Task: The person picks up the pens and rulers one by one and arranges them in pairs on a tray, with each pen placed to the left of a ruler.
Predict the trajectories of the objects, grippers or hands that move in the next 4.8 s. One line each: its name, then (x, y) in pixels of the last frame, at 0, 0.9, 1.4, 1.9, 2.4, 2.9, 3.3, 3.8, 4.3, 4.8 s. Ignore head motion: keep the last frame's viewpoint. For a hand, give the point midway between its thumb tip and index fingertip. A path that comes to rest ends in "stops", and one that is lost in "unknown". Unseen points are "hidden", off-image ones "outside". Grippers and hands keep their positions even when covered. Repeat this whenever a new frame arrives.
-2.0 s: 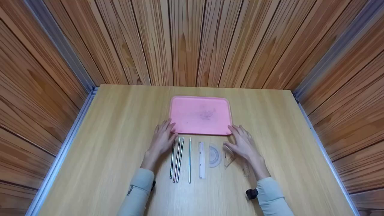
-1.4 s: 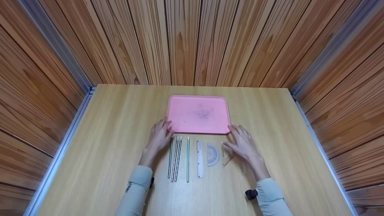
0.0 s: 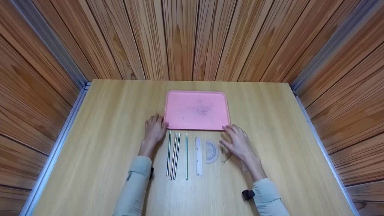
right hand: (224, 134) (214, 136) (204, 137) (193, 141) (179, 146) (169, 151) (167, 152) (170, 151) (167, 152) (166, 151)

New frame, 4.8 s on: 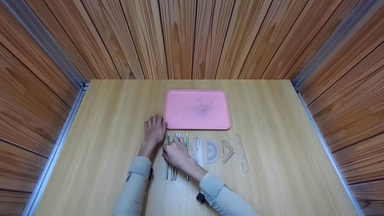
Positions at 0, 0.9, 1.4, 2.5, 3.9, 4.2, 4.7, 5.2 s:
dark striped pencil: (167, 156) (167, 155) (170, 151) (176, 132) (175, 116) stops
right hand: (166, 152) (167, 152) (170, 148) (177, 131) (175, 119) (175, 118) (175, 117) (175, 115)

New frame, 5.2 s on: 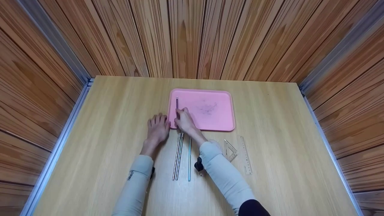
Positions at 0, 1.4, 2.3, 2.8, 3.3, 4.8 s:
right hand: (179, 114) (176, 114) (175, 116) (175, 116) (175, 117) (183, 124)

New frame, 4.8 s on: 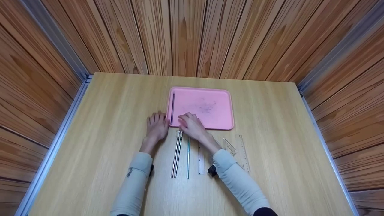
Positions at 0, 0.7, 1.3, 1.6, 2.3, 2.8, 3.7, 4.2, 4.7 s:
clear straight ruler: (201, 155) (201, 155) (201, 155) (201, 155) (201, 155) (201, 155) (201, 158) (203, 147) (203, 147)
right hand: (182, 122) (185, 125) (187, 129) (190, 130) (198, 134) (199, 141) stops

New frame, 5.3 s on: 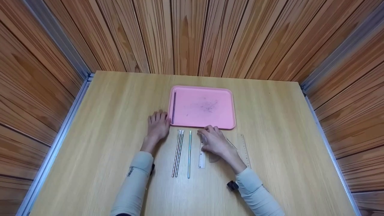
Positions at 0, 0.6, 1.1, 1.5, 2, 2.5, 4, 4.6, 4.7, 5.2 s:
clear straight ruler: (203, 150) (203, 151) (203, 153) (202, 151) (202, 148) (200, 147) (198, 132) (196, 125) (195, 124) (193, 120)
right hand: (202, 141) (202, 141) (204, 140) (203, 136) (203, 132) (203, 132) (201, 122) (200, 115) (199, 114) (197, 111)

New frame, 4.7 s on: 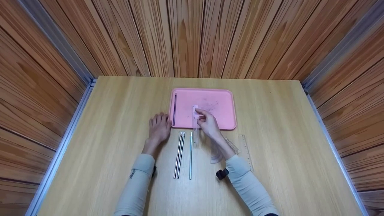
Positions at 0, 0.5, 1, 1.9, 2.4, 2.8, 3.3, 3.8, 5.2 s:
clear straight ruler: (196, 125) (194, 121) (191, 117) (185, 112) (183, 112) stops
right hand: (200, 116) (197, 112) (194, 108) (189, 107) (185, 113) (183, 113) (183, 113) (182, 113) (179, 124)

